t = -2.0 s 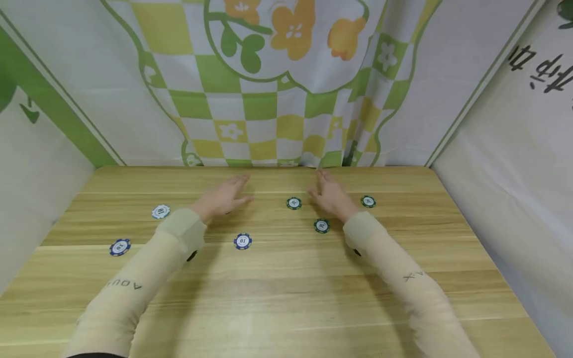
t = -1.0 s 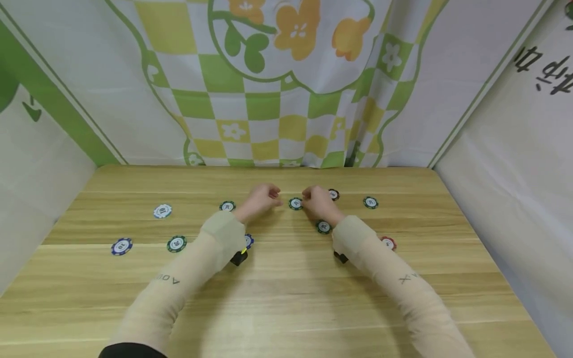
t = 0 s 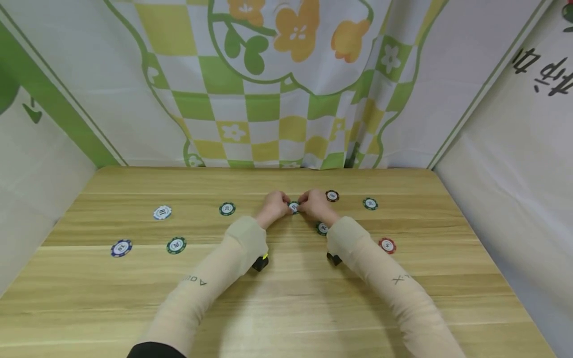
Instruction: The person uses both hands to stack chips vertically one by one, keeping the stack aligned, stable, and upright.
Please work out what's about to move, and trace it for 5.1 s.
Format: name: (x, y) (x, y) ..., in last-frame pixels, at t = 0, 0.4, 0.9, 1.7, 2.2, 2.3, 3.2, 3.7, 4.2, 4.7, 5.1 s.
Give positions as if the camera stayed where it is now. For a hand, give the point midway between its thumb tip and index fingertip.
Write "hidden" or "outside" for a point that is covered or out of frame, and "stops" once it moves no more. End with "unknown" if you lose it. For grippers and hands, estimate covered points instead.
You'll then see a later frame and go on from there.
green poker chip: (294, 207) (292, 214) (291, 222) (288, 236) (286, 244) (286, 247) (283, 268) (282, 275) stops
left hand: (284, 207) (283, 213) (281, 222) (278, 236) (277, 245) (277, 246) (274, 266) (274, 274) stops
right hand: (290, 205) (288, 212) (288, 220) (285, 234) (284, 243) (284, 245) (281, 265) (281, 272) stops

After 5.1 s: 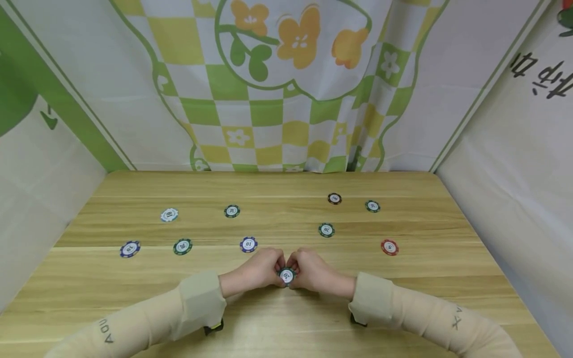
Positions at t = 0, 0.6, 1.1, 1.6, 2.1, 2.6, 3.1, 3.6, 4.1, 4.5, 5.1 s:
blue poker chip: (249, 245) (249, 245) (250, 245) (252, 245) (251, 245) (252, 248) (252, 254) (261, 264) (272, 268) (279, 269) (284, 275)
left hand: (277, 275) (271, 270) (262, 253) (251, 245) (246, 245) (246, 245) (247, 248) (253, 255) (264, 259) (271, 260) (273, 265)

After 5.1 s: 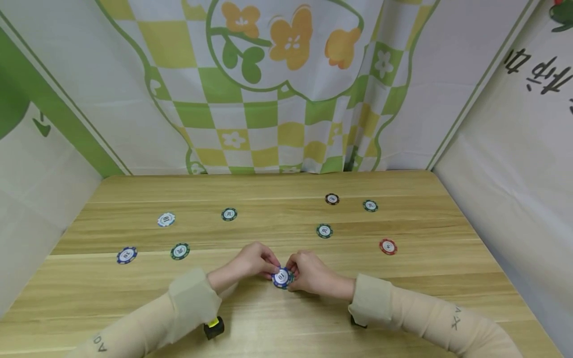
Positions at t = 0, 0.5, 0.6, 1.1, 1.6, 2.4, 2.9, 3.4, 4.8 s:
left hand: (271, 267) (273, 277) (273, 278) (275, 278) (276, 279) (273, 276) (248, 228) (237, 212) (229, 215)

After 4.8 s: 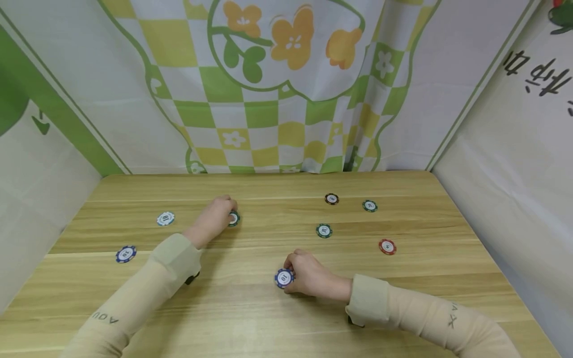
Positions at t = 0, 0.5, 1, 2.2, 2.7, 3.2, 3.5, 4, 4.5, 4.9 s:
green poker chip: (233, 219) (239, 226) (249, 240) (272, 268) (278, 272) (282, 275) stops
left hand: (228, 214) (234, 223) (246, 236) (266, 259) (270, 263) (272, 267) (273, 272) (272, 277) stops

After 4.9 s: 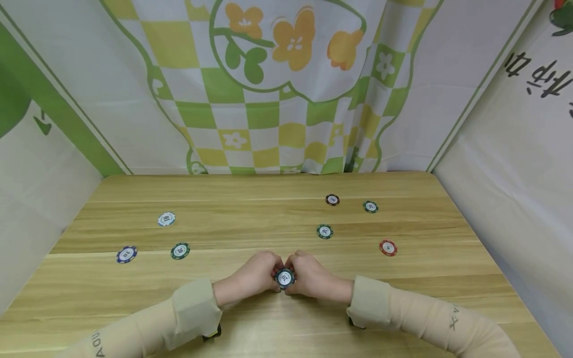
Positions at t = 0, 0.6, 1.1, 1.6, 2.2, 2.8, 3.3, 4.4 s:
green poker chip: (180, 251) (180, 251) (180, 251) (180, 251) (181, 249) (180, 250) (182, 250) (196, 259)
left hand: (274, 279) (269, 278) (242, 273) (203, 258) (181, 245) (178, 248) (181, 248) (192, 253)

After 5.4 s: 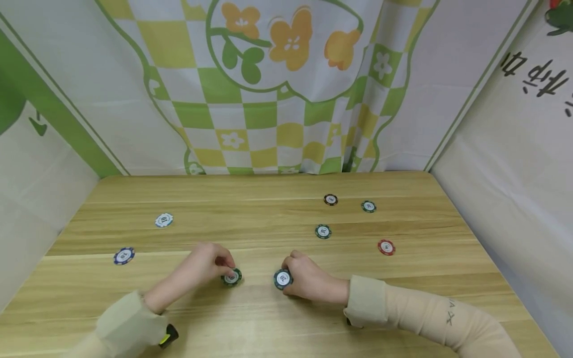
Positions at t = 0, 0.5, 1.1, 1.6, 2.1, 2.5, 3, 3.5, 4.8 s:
green poker chip: (231, 277) (249, 278) (268, 276) (277, 275) (281, 278) stops
left hand: (227, 269) (243, 269) (258, 266) (266, 266) (271, 269) (272, 269) (272, 269) (271, 270) (211, 251)

